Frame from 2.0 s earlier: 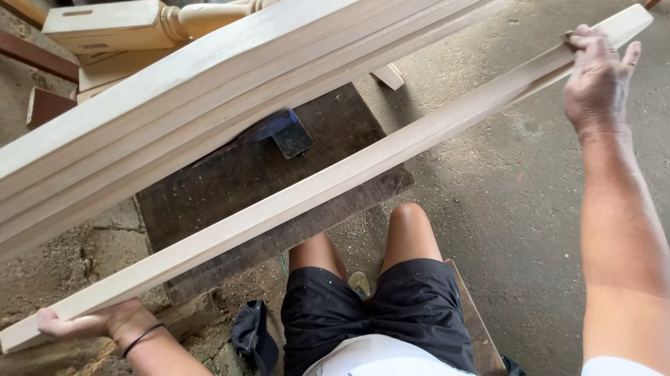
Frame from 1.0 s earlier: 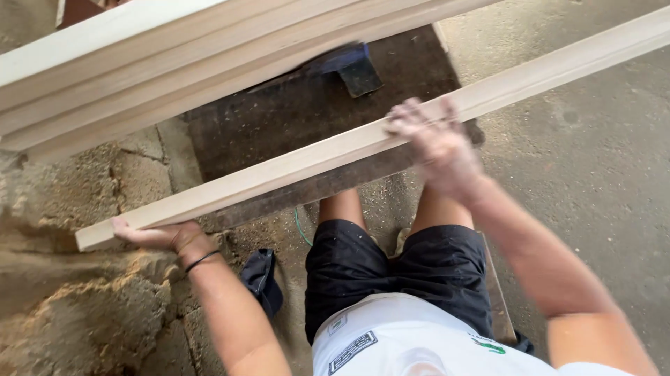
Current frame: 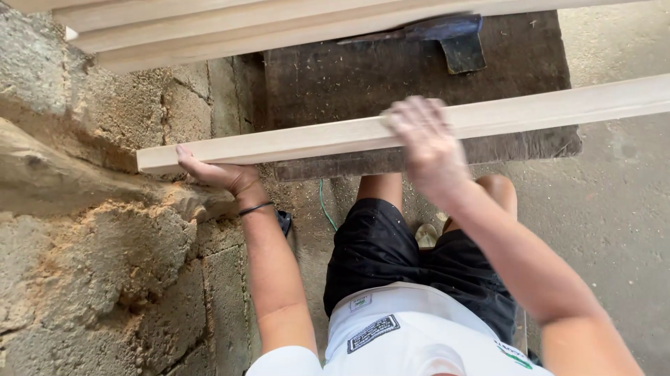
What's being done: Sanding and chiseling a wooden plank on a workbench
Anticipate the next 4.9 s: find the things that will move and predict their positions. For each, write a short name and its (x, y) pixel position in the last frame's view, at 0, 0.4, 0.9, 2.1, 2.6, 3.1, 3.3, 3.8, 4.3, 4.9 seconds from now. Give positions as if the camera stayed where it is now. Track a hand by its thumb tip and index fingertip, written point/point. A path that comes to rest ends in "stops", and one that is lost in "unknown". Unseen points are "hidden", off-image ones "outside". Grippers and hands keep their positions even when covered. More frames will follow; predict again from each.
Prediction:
long pale wooden plank: (461, 120) (447, 124) (409, 134) (385, 136) (378, 142) (383, 144) (383, 141) (403, 145) (391, 135) (410, 130)
small folded piece of sandpaper: (392, 119) (467, 111) (427, 129) (131, 184) (162, 175) (230, 157) (252, 152) (311, 166) (130, 180) (207, 164)
left hand: (178, 146)/(178, 137) (181, 156)/(182, 146) (127, 189)/(141, 163) (188, 167)/(184, 158) (173, 170)/(190, 159) (162, 176)/(182, 173) (156, 178)/(177, 174) (154, 193)/(178, 164) (181, 169)/(192, 150) (128, 173)/(152, 169)
right hand: (410, 133)/(387, 119) (485, 122)/(461, 108) (465, 155)/(423, 137) (162, 187)/(131, 182) (196, 178)/(154, 176) (262, 175)/(217, 162) (284, 165)/(244, 154) (331, 178)/(300, 165) (166, 191)/(135, 185) (240, 175)/(211, 162)

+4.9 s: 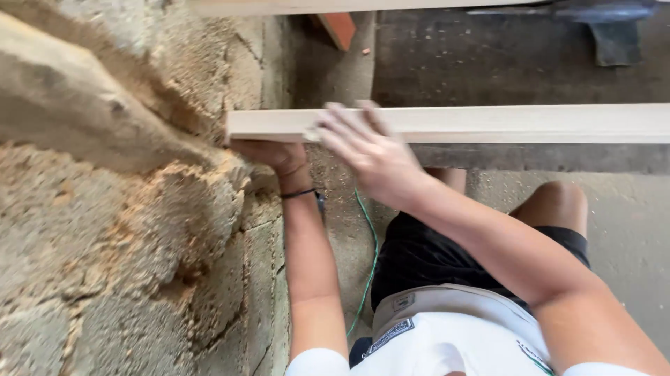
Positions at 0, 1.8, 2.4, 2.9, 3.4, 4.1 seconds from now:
long pale wooden plank: (565, 123) (544, 126) (538, 141) (584, 138) (526, 133) (520, 124)
small folded piece of sandpaper: (314, 134) outside outside outside outside (339, 120)
left hand: (217, 132)/(242, 131) (373, 87)/(324, 80) (421, 65)/(389, 53) (461, 29)/(419, 13) (298, 123)/(265, 106) (219, 128)/(246, 99)
right hand: (347, 151)/(321, 132) outside outside outside unknown

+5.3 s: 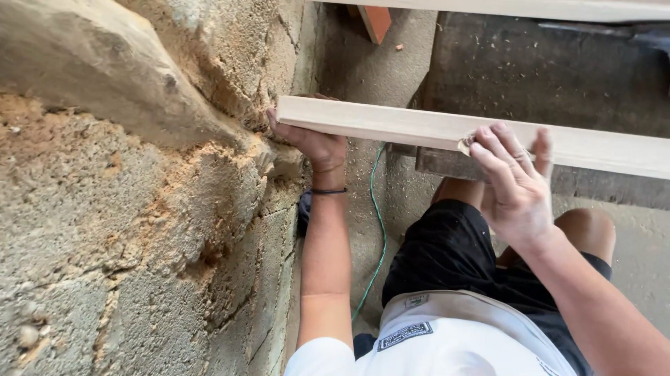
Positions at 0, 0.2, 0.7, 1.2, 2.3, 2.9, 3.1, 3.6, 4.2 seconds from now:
long pale wooden plank: (597, 151) (607, 143) (587, 143) (606, 135) (576, 139) (564, 125) (552, 122) (533, 119) (551, 130)
small folded piece of sandpaper: (468, 143) (343, 119) (412, 127) (510, 133) (652, 140) outside outside outside outside
left hand: (268, 116)/(308, 102) (305, 98)/(321, 99) (263, 119)/(306, 95) (266, 105)/(287, 82) (364, 103)/(372, 92) (367, 68)/(315, 62) (390, 46)/(341, 43) (335, 33)/(305, 39) (268, 59)/(261, 64)
right hand: (479, 159)/(462, 144) (376, 147)/(346, 123) (421, 150)/(402, 133) (517, 159)/(500, 142) (657, 172)/(651, 142) outside outside outside outside

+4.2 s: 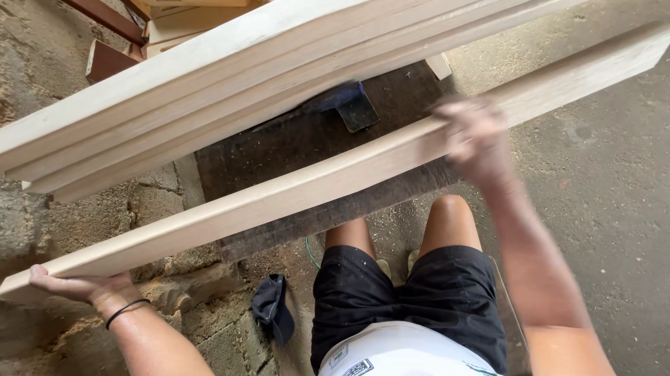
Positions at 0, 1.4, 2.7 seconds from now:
small folded piece of sandpaper: (440, 110) hidden (565, 113)
left hand: (35, 269)/(56, 264) (115, 239)/(105, 230) (132, 241)/(132, 225)
right hand: (460, 132)/(430, 113) (644, 123)/(621, 136) (574, 142)/(549, 115)

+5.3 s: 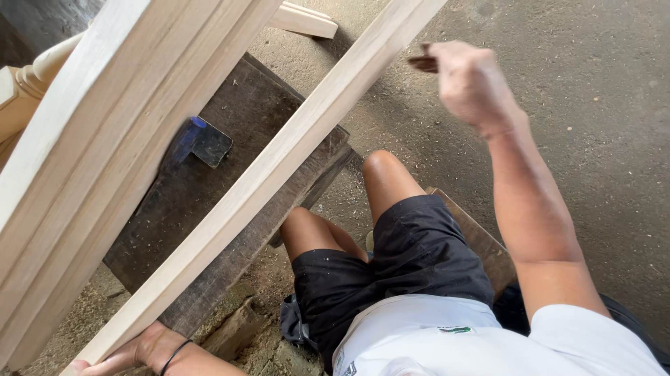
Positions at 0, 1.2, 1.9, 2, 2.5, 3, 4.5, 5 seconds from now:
small folded piece of sandpaper: (423, 61) outside outside outside outside outside outside (364, 13)
left hand: outside/(85, 375) (309, 140)/(305, 83) stops
right hand: (446, 57)/(430, 35) (395, 26)/outside (402, 20)/outside outside outside outside (387, 33)/outside (377, 46)/(369, 9)

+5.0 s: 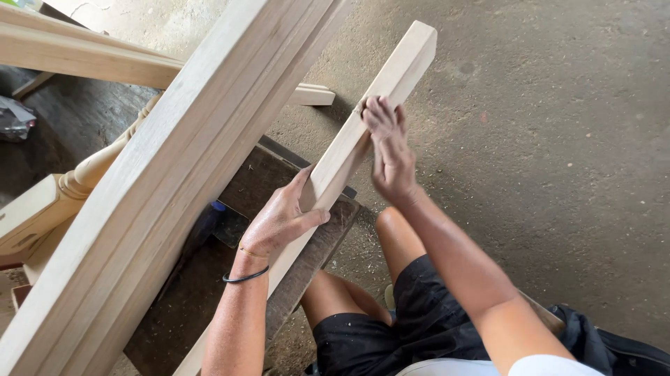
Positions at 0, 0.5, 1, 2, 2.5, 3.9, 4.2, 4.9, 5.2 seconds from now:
long pale wooden plank: (287, 251) (288, 253) (283, 253) (288, 252) (282, 255) (246, 301) (229, 336) (297, 285) (278, 308)
small folded piece of sandpaper: (364, 107) (359, 118) (337, 156) (435, 78) (416, 114) (464, 78) (471, 94) (500, 158) (484, 224)
left hand: (326, 216)/(319, 168) (328, 217)/(321, 168) (327, 217)/(319, 170) (327, 218)/(320, 179) (326, 217)/(320, 176) (260, 310)/(227, 326) (248, 327)/(218, 338) (207, 269)/(193, 256) (215, 255)/(201, 247)
right hand: (379, 130)/(368, 104) (374, 136)/(363, 110) (347, 176)/(334, 147) (448, 86)/(435, 42) (430, 113)/(423, 100) (458, 68)/(459, 73) unknown

